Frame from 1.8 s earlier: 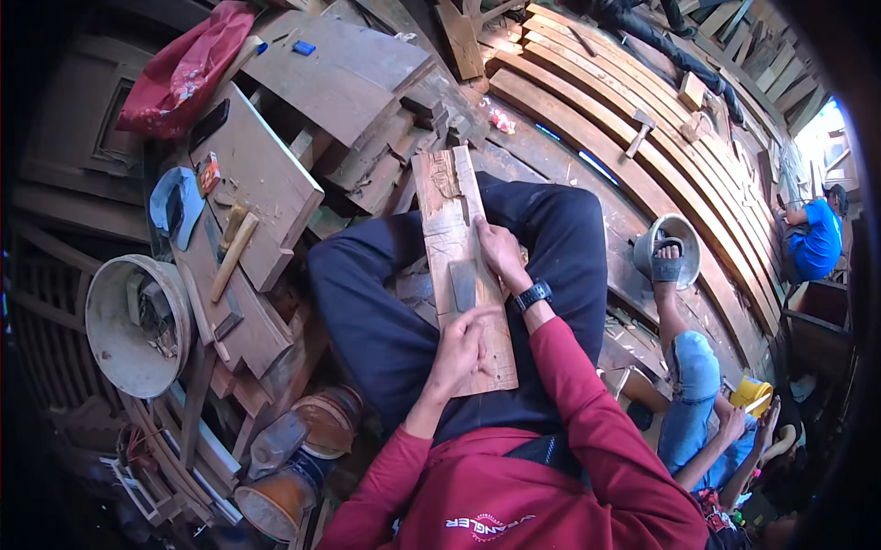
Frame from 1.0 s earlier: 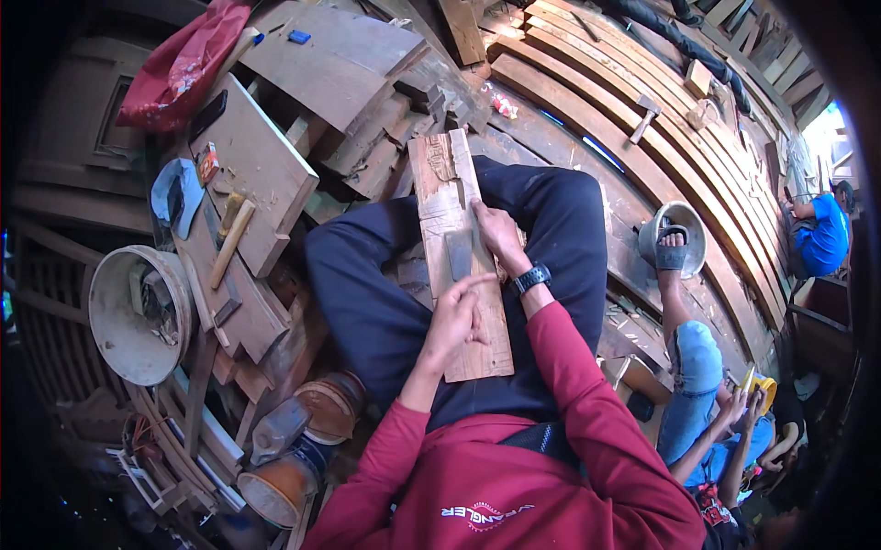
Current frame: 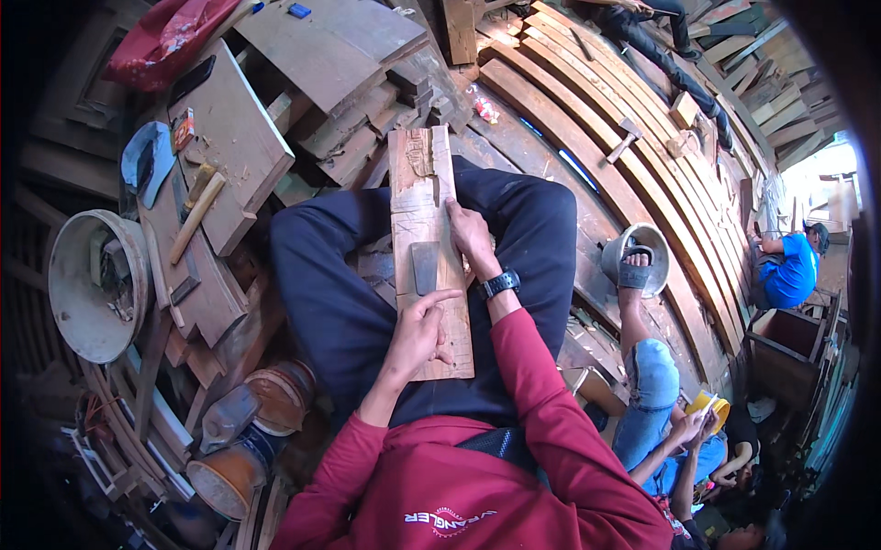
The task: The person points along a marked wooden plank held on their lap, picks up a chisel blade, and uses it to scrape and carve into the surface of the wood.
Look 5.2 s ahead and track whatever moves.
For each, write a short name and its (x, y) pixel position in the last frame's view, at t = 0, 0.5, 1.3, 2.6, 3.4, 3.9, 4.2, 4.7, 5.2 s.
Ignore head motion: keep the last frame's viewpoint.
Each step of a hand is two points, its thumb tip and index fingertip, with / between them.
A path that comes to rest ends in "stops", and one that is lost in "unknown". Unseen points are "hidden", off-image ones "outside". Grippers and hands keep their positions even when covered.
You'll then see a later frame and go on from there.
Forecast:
wide metal chisel blade: (425, 276) (430, 271) (429, 261) (432, 270) (430, 278) (433, 271) (431, 272) (431, 257) (426, 267)
left hand: (438, 307)/(459, 293) (444, 298)/(464, 283) (445, 290)/(463, 273) (448, 299)/(465, 279) (446, 308)/(463, 290) (448, 301)/(464, 279) (448, 303)/(463, 281) (448, 288)/(462, 267) (438, 300)/(453, 284)

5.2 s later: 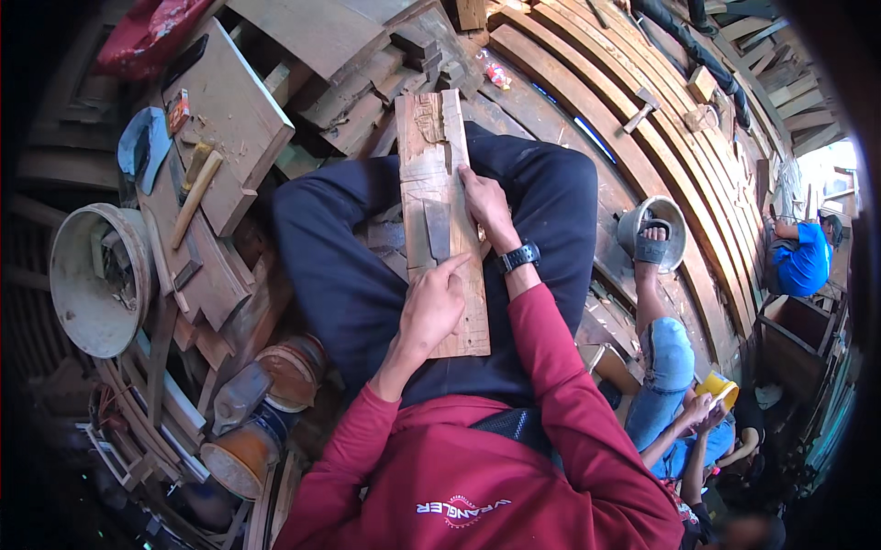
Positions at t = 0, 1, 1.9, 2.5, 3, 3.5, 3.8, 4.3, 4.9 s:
wide metal chisel blade: (439, 239) (439, 243) (411, 247) (426, 232) (436, 235) (438, 242) (438, 238) (436, 228) (435, 226)
left hand: (452, 274)/(468, 257) (464, 269)/(456, 282) (406, 279)/(433, 277) (429, 265)/(448, 268) (446, 274)/(465, 277) (447, 281)/(467, 282) (450, 277)/(468, 278) (450, 263)/(466, 266) (448, 264)/(466, 269)

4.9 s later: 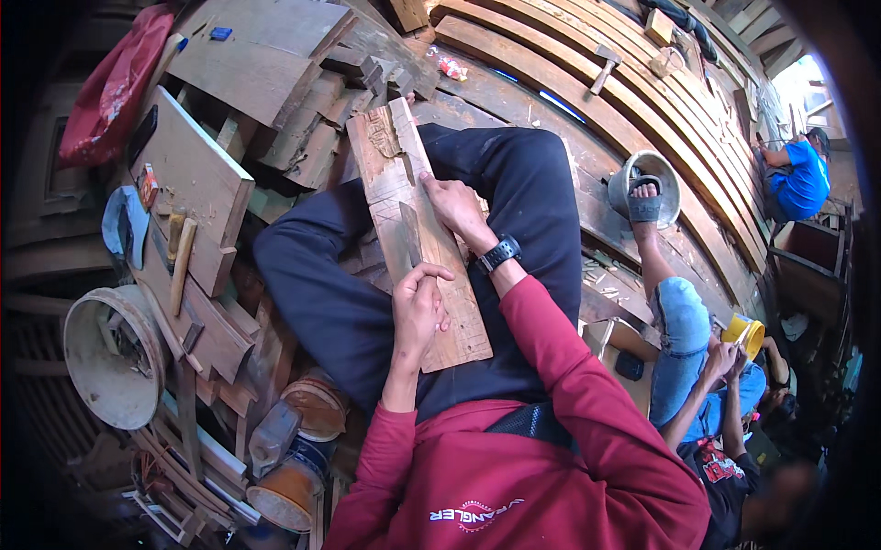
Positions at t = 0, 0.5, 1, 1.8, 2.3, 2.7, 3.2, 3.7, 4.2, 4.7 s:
wide metal chisel blade: (412, 242) (412, 244) (413, 245) (397, 234) (405, 244) (419, 247) (432, 256) (447, 254) (423, 265) (431, 240)
partly carved wooden plank: (417, 230) (417, 231) (416, 232) (418, 233) (416, 233) (416, 234) (416, 234) (416, 234) (444, 225) (446, 223)
left hand: (433, 277)/(451, 278) (432, 279)/(451, 279) (435, 274)/(454, 278) (416, 257)/(431, 262) (430, 278)/(445, 269) (442, 277)/(454, 269) (436, 279)/(458, 269) (370, 246)/(405, 242) (390, 225)/(401, 223) (396, 220)/(413, 220)
right hand: (425, 172)/(429, 196) (423, 172)/(430, 197) (421, 169)/(428, 197) (424, 174)/(428, 201) (425, 174)/(433, 202) (459, 224)/(457, 216) (460, 301)/(466, 258) (482, 287)/(471, 256) (442, 328)/(428, 297) (457, 294)/(435, 266)

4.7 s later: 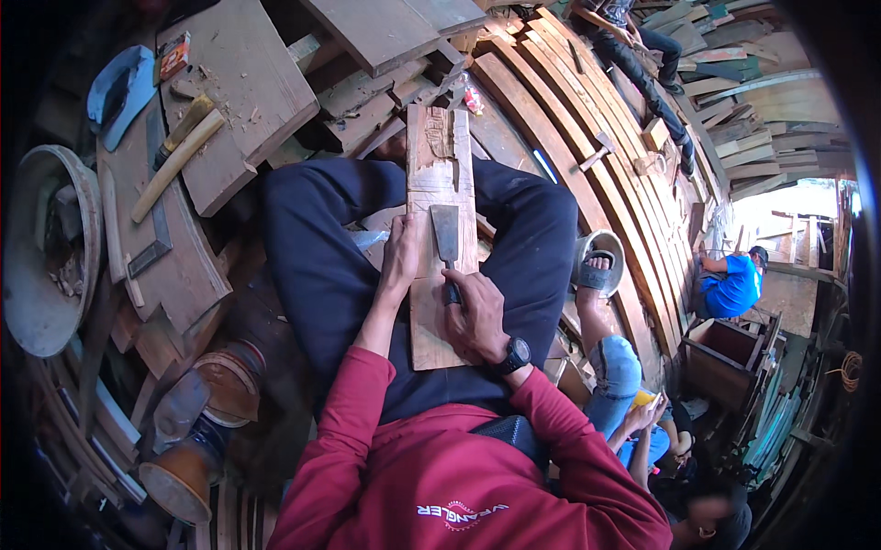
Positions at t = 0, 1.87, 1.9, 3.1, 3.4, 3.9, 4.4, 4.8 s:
wide metal chisel blade: (447, 243) (439, 228) (438, 229) (440, 224) (439, 221) (447, 240) (443, 223) (449, 236)
partly carved wooden plank: (445, 234) (430, 234) stops
right hand: (453, 300)/(447, 268) (432, 287)/(429, 252) (431, 284)/(428, 251) (435, 275)/(433, 247) (436, 269)/(432, 245) (441, 283)/(435, 257) (433, 273)/(434, 245) (441, 282)/(438, 255)

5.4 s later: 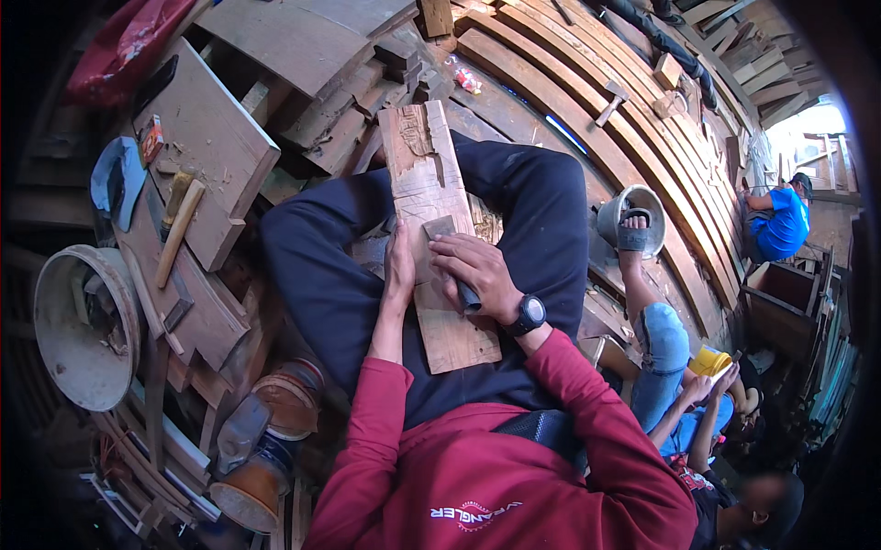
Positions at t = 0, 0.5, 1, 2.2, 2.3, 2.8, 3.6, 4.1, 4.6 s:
wide metal chisel blade: (442, 234) (439, 208) (437, 223) stops
right hand: (446, 278)/(435, 258) (440, 256)/(433, 238) (442, 267)/(430, 249) (441, 271)/(427, 248) (442, 267)/(428, 247) (439, 264)/(421, 239) (443, 278)/(419, 247) (445, 278)/(424, 248) (446, 282)/(428, 248)

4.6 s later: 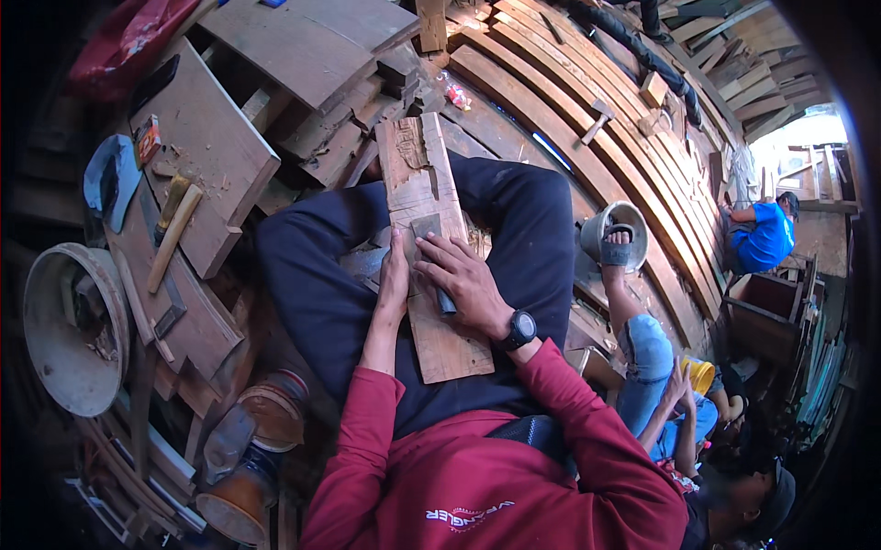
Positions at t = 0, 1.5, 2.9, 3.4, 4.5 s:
wide metal chisel blade: (429, 232) (433, 229) (427, 198) (419, 195) (459, 308)
right hand: (438, 296)/(422, 263) (435, 265)/(425, 245) (435, 235)/(419, 210) (428, 238)/(410, 211) (466, 350)/(452, 327)

